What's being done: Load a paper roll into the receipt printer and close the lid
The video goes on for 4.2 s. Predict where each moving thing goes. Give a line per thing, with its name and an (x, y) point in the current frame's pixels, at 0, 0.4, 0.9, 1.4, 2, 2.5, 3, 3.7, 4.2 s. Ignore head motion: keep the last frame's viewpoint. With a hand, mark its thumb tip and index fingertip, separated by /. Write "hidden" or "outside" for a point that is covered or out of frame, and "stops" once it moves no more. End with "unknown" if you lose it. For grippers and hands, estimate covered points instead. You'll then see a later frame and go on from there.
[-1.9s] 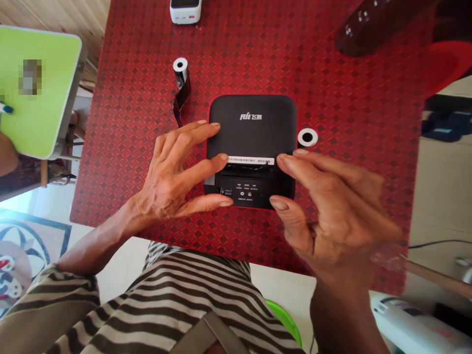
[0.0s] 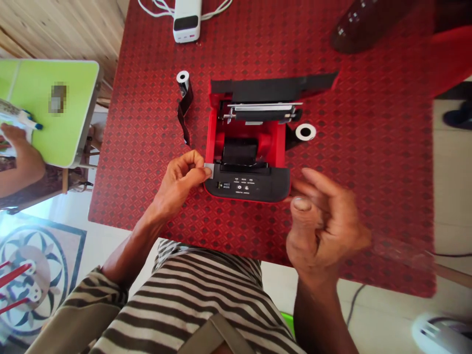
black and red receipt printer: (249, 146) (246, 140) (242, 140) (248, 140) (251, 138) (248, 138) (244, 139) (237, 143) (238, 141)
black paper roll with white end: (240, 150) (240, 150) (246, 143) (373, 152) (291, 171) stops
black paper roll with white end: (303, 134) (303, 134) (303, 134) (303, 134) (303, 134) (303, 131) (292, 164) (240, 144) (241, 143)
right hand: (291, 197)/(307, 165) (247, 145)/(237, 151) (238, 147)/(237, 146) (341, 159)/(350, 140) (286, 186)/(288, 156) (277, 141)/(287, 128) (298, 176)/(282, 147) (236, 147)/(236, 147) (228, 144)/(242, 150)

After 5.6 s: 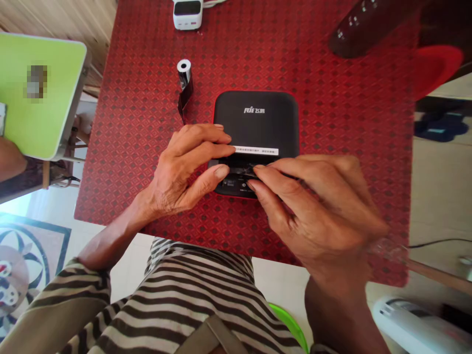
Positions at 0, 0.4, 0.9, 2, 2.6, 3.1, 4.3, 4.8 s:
black and red receipt printer: (257, 145) (256, 145) (255, 146) (253, 144) (253, 136) stops
black paper roll with white end: hidden hidden hidden (246, 148) (246, 148) (240, 141) (310, 131) (312, 129)
left hand: (238, 173)/(235, 159) (230, 194)/(238, 161) (230, 191)/(235, 159) (213, 168)/(195, 159) (224, 167)/(201, 163) (228, 167)/(204, 161) (215, 166)/(204, 163) (214, 167)/(203, 163)
right hand: (256, 183)/(234, 175) (258, 180)/(271, 144) (256, 195)/(275, 144) (264, 197)/(311, 161) (266, 140)/(243, 145) (248, 137)/(238, 143) (283, 143)/(302, 134) (288, 180)/(303, 155)

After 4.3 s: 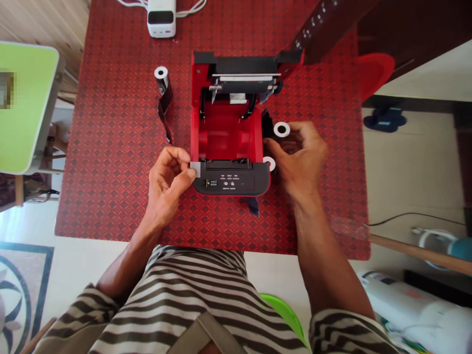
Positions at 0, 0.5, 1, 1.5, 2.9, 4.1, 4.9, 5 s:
black and red receipt printer: (229, 136) (229, 136) (229, 135) (224, 142) (229, 137) (232, 145) stops
black paper roll with white end: (269, 165) (269, 165) (246, 155) (222, 143) (220, 143) hidden hidden hidden
left hand: (198, 168)/(187, 166) (197, 169)/(187, 166) (199, 168)/(187, 169) (208, 169)/(191, 167) (197, 108)/(183, 103) (208, 154)/(195, 125) (204, 155)/(197, 124) (199, 156)/(196, 127)
right hand: (259, 143)/(274, 133) (266, 176)/(276, 153) unknown

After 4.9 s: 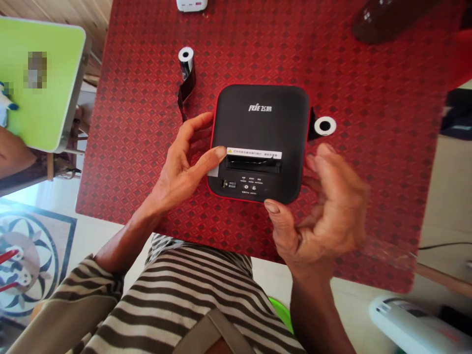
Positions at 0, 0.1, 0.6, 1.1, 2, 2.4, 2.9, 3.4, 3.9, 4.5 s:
black and red receipt printer: (260, 145) (259, 146) (260, 145) (262, 146) (258, 137) stops
black paper roll with white end: hidden hidden hidden hidden (247, 142) (249, 143) (253, 137) (389, 165) (294, 171) (297, 170)
black paper roll with white end: (323, 127) (323, 127) (323, 127) (323, 127) (323, 127) (323, 127) (323, 127) (323, 127) (323, 127) (366, 122)
left hand: (224, 153)/(220, 116) (218, 153)/(218, 119) (218, 167)/(218, 125) (219, 169)/(218, 127) (217, 170)/(216, 129) (219, 170)/(216, 130) (216, 171)/(215, 130) (210, 169)/(212, 130) stops
right hand: (261, 201)/(317, 152) (258, 205)/(315, 155) (248, 205)/(273, 170) (249, 206)/(281, 168) (310, 170)/(301, 138) (246, 141)/(240, 144) (251, 139)/(243, 139) (354, 180)/(356, 145) (278, 183)/(277, 162) (337, 133)/(351, 119)

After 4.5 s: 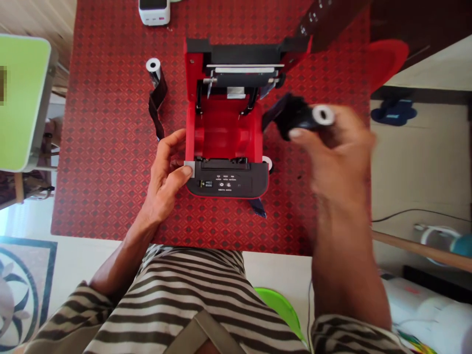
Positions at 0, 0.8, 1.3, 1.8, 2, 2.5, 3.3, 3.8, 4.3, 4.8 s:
black and red receipt printer: (226, 134) (224, 136) (223, 136) (222, 135) (223, 135) (218, 136) (229, 144) stops
black paper roll with white end: (311, 118) (222, 139) (221, 139) (224, 141) (219, 139) (214, 144) hidden hidden hidden hidden
left hand: (188, 171)/(186, 133) (194, 172)/(191, 135) (195, 173)/(191, 136) (195, 174)/(191, 135) (194, 173)/(190, 136) (175, 152)/(172, 103) (205, 147)/(194, 94) (203, 156)/(188, 102) (205, 155)/(189, 107) (195, 172)/(189, 130)
right hand: (292, 129)/(302, 116) (226, 147)/(216, 148) (220, 145)/(216, 152) (218, 147)/(219, 153) (235, 142)/(203, 145) (231, 154)/(214, 165) (237, 175)/(218, 176) (243, 167)/(234, 158) (236, 178)/(233, 139) (248, 189)/(279, 144)

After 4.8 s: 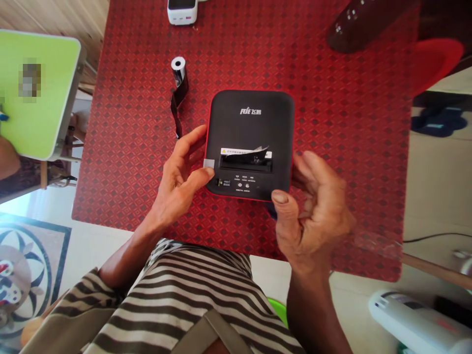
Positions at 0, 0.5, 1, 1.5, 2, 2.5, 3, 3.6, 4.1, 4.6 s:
black and red receipt printer: (249, 146) (251, 143) (248, 139) (246, 137) (245, 136) (245, 136) (247, 133) (250, 133) stops
black paper roll with white end: hidden hidden (240, 139) (240, 139) (240, 139) (246, 136) (341, 128) (350, 122) (307, 114) (303, 116)
right hand: (268, 191)/(308, 147) (266, 192)/(305, 149) (269, 188)/(317, 143) (257, 138)/(236, 139) (243, 139)/(233, 144) (247, 141)/(235, 141) (338, 120)/(321, 129) (323, 121)/(337, 118) (287, 121)/(287, 105) (287, 130)/(308, 98)

